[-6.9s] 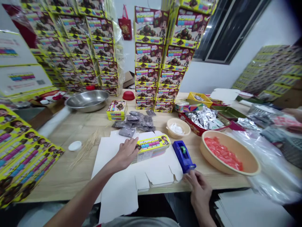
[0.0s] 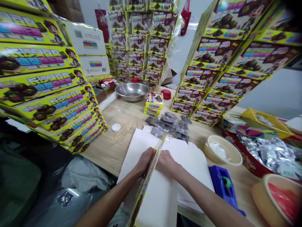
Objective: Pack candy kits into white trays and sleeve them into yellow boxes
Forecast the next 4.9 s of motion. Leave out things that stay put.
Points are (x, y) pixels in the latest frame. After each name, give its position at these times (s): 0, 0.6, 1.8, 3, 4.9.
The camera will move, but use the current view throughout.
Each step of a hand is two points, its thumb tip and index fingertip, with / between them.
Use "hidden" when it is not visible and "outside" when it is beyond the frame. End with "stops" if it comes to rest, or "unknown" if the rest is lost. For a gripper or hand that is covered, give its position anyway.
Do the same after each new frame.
yellow candy kit box with white interior: (150, 180) (152, 175) (153, 153) (166, 154) (166, 154)
small white plastic cup: (116, 127) (116, 127) (116, 127) (139, 149) hidden
right hand: (157, 160)/(155, 162) (167, 168)/(163, 167) (174, 157)/(174, 159) (217, 148)/(214, 146) (237, 149)/(231, 149)

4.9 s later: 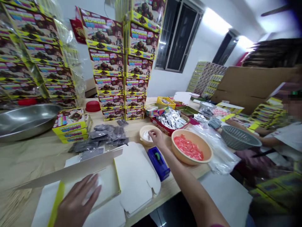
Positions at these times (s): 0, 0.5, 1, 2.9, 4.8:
small red sachet: hidden hidden (179, 142) (86, 197) hidden
black candy in clear wrapper: hidden hidden hidden (159, 132) (95, 179)
right hand: (151, 133)/(150, 134) (180, 148)/(180, 147) (179, 140)/(178, 142) (154, 133)/(157, 122) (180, 123)/(179, 124)

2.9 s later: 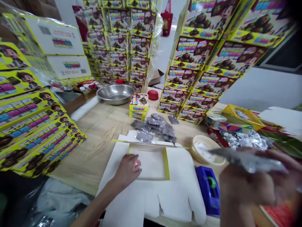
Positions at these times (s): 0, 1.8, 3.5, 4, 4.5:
small white plastic cup: (136, 165) hidden hidden (145, 165) hidden
small red sachet: (137, 164) hidden hidden (145, 164) hidden
black candy in clear wrapper: (245, 159) (140, 153) stops
silver foil sachet: hidden (281, 155) (235, 169) (141, 147) (159, 157)
right hand: (257, 164)/(278, 152) (268, 157)/(264, 157) (247, 152)/(246, 151) (251, 148)/(257, 156) (268, 150)/(274, 157)

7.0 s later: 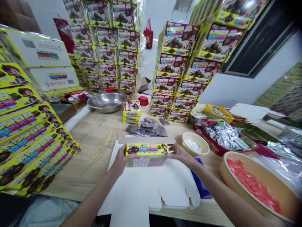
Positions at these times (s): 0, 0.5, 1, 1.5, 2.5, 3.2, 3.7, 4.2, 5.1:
yellow candy kit box with white interior: (147, 154) (147, 154) (147, 153) (147, 153) (147, 154) (147, 152) (160, 154) (160, 156) (159, 153)
left hand: (137, 154)/(136, 147) (137, 154)/(135, 147) (137, 153)/(134, 146) (126, 144)/(128, 139) (151, 155)/(159, 149) (154, 153)/(159, 146) (165, 158)/(170, 152) (166, 160)/(172, 154) (171, 155)/(171, 144)
right hand: (167, 153)/(166, 143) (168, 145)/(171, 145) (167, 149)/(166, 146) (162, 157)/(161, 148) (167, 166)/(173, 148) (214, 178)/(214, 181) (219, 180)/(219, 183) (214, 189)/(209, 191) (189, 169)/(186, 165)

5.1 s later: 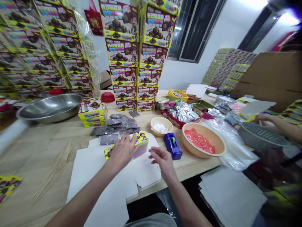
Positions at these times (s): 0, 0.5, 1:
left hand: (137, 145)/(136, 134) (132, 150)/(134, 142) (116, 156)/(118, 146)

